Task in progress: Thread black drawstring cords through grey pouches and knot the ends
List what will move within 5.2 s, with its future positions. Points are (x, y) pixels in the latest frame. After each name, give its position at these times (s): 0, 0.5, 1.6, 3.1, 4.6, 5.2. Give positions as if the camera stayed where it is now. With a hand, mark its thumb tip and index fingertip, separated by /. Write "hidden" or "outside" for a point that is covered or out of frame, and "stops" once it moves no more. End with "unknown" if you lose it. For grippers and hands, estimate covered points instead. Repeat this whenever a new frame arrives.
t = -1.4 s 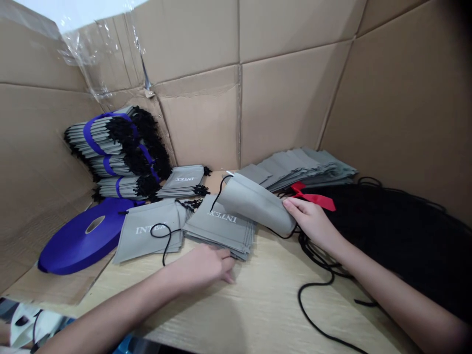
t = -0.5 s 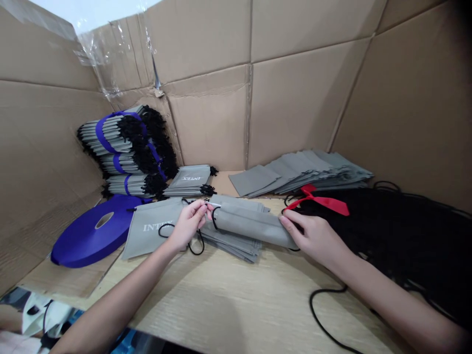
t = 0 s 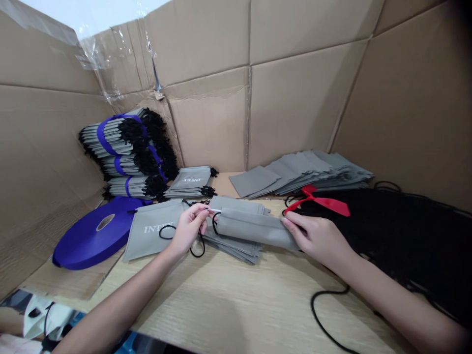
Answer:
grey fabric pouch: (254, 228) (253, 230) (244, 233) (223, 227) (228, 229) (233, 233)
black drawstring cord: (199, 246) (199, 246) (306, 259) (282, 236) (294, 251) (297, 255)
white-tipped metal threading rod: (216, 210) (217, 215) (290, 226) (313, 204) (314, 228) (315, 229)
left hand: (210, 209)/(212, 212) (212, 211)/(216, 210) (229, 225)/(219, 231) (208, 218)/(196, 228) (219, 222)/(223, 215) (258, 235)/(246, 234)
right hand: (284, 222)/(286, 230) (286, 224)/(291, 233) (297, 206)/(287, 218) (341, 195)/(339, 207) (284, 234)/(277, 226) (287, 238)/(286, 235)

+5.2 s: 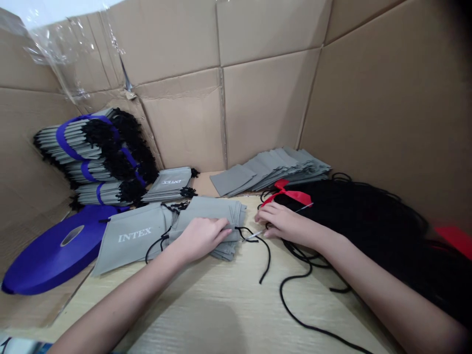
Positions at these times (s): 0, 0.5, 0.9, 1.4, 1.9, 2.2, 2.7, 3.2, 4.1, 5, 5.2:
grey fabric pouch: (209, 232) (204, 234) (201, 238) (201, 240) (203, 241) (204, 240) (204, 240) (205, 239) (199, 236) (210, 239) (210, 239)
black drawstring cord: (266, 246) (257, 244) (248, 251) (245, 253) (244, 254) (244, 255) (244, 256) (244, 256) (240, 256) stops
white-tipped metal threading rod: (282, 219) (277, 206) (282, 201) (279, 214) (277, 218) (277, 219) (277, 219) (277, 220) (277, 224) (273, 226) (272, 226)
left hand: (231, 231)/(222, 231) (226, 231)/(218, 235) (222, 237)/(212, 242) (221, 236)/(219, 238) (219, 237)/(218, 240) (218, 237)/(217, 240) (218, 237)/(218, 239) (218, 235)/(218, 237) (219, 231)/(218, 231) (204, 224)/(212, 232) (206, 225)/(213, 232)
right hand: (259, 230)/(259, 228) (261, 218)/(258, 222) (269, 216)/(260, 216) (260, 224)/(250, 225) (258, 224)/(249, 225) (258, 225)/(250, 227) (257, 226)/(250, 227) (257, 226)/(249, 227) (253, 229)/(245, 228) (248, 230)/(242, 230) (248, 231)/(241, 231)

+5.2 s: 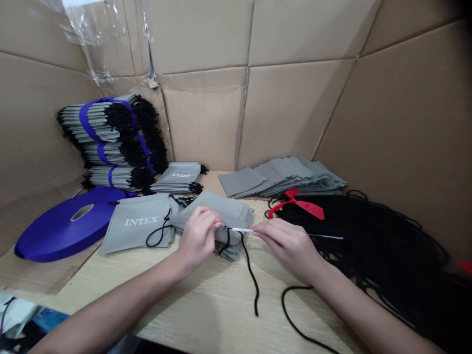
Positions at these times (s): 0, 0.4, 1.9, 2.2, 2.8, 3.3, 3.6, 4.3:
left hand: (217, 221)/(223, 230) (217, 222)/(223, 232) (217, 221)/(221, 232) (217, 221)/(222, 233) (227, 229)/(223, 232) (222, 224)/(224, 233) (218, 221)/(221, 233) (219, 220)/(223, 230)

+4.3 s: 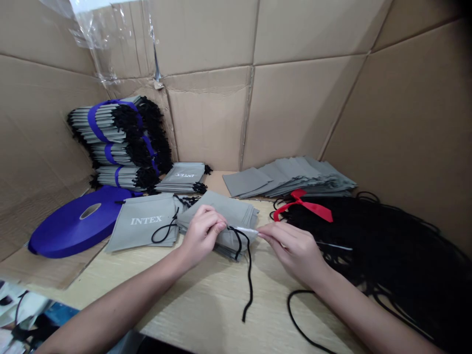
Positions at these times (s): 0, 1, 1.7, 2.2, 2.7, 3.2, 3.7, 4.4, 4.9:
grey fabric pouch: (223, 239) (219, 234) (229, 245) (225, 234) (227, 232) (222, 232) (215, 234) (206, 232) (206, 238)
black drawstring cord: (249, 264) (252, 263) (255, 266) (240, 262) (245, 257) (245, 256) (248, 254) (243, 251) (239, 270)
white-tipped metal threading rod: (291, 238) (315, 248) (323, 245) (277, 225) (253, 228) (255, 228) (257, 231) (254, 230) (250, 239)
left hand: (224, 221)/(227, 231) (232, 226)/(232, 231) (236, 232)/(236, 241) (225, 221)/(222, 228) (232, 225)/(227, 231) (228, 222)/(229, 227) (234, 226)/(232, 234) (237, 227)/(232, 233) (240, 239)/(241, 239)
right hand: (264, 235)/(257, 235) (269, 239)/(256, 235) (263, 234)/(262, 244) (263, 227)/(258, 219) (260, 229)/(256, 220) (274, 229)/(266, 234) (280, 231)/(266, 237) (268, 233)/(270, 245) (251, 239)/(258, 254)

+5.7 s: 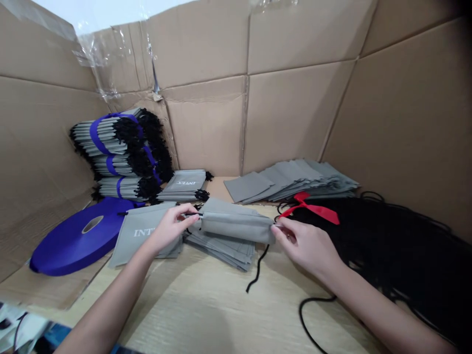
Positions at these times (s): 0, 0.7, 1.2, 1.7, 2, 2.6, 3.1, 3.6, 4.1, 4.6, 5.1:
grey fabric pouch: (236, 227) (234, 235) (240, 235) (243, 235) (241, 236) (240, 238) (248, 237) (251, 232) (248, 229) (247, 232) (252, 228)
black drawstring cord: (192, 218) (193, 221) (193, 222) (196, 222) (194, 221) (194, 231) (201, 233) (201, 222) (206, 218) (204, 222) (207, 213)
white-tipped metal threading rod: (201, 215) (197, 217) (197, 216) (200, 218) (197, 216) (197, 227) (205, 224) (211, 215) (209, 203) (209, 210) (214, 198)
left hand: (199, 215)/(198, 219) (196, 207)/(194, 216) (191, 206)/(192, 210) (185, 213)/(185, 214) (182, 210)/(184, 209) (200, 215)/(196, 220) (201, 217)/(202, 217) (175, 195)/(184, 205) (200, 212)/(198, 208) (202, 212)/(200, 217) (175, 199)/(176, 229)
right hand: (274, 229)/(281, 239) (266, 226)/(270, 234) (269, 223)/(272, 231) (271, 219)/(275, 229) (269, 222)/(272, 233) (267, 222)/(271, 232) (270, 221)/(275, 230) (272, 219)/(276, 227) (270, 222)/(274, 230) (270, 222)/(272, 232) (273, 221)/(274, 226)

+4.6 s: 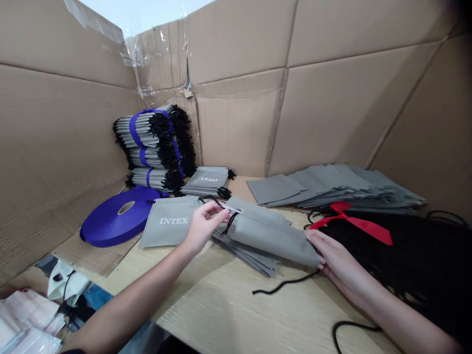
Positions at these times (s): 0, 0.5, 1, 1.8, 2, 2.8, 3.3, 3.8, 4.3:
grey fabric pouch: (274, 238) (280, 235) (287, 238) (306, 241) (307, 242) (304, 244) (306, 239) (317, 231) (308, 235)
black drawstring cord: (229, 220) (233, 212) (233, 221) (236, 232) (239, 232) (239, 235) (243, 229) (259, 213) (247, 225)
white-tipped metal threading rod: (233, 209) (239, 197) (236, 215) (246, 232) (249, 232) (249, 232) (255, 222) (265, 204) (253, 211)
left hand: (229, 210)/(226, 215) (203, 194)/(203, 223) (233, 223)/(226, 230) (230, 242)/(221, 240) (228, 242)/(218, 239) (226, 241)/(219, 242) (229, 230)/(226, 225) (220, 215)/(218, 218) (246, 245)/(249, 230)
right hand: (304, 231)/(304, 242) (307, 231)/(307, 236) (320, 222)/(319, 229) (337, 216)/(334, 221) (337, 216)/(335, 222) (332, 218)/(327, 223) (336, 218)/(333, 222) (350, 213)/(347, 217) (339, 213)/(335, 217)

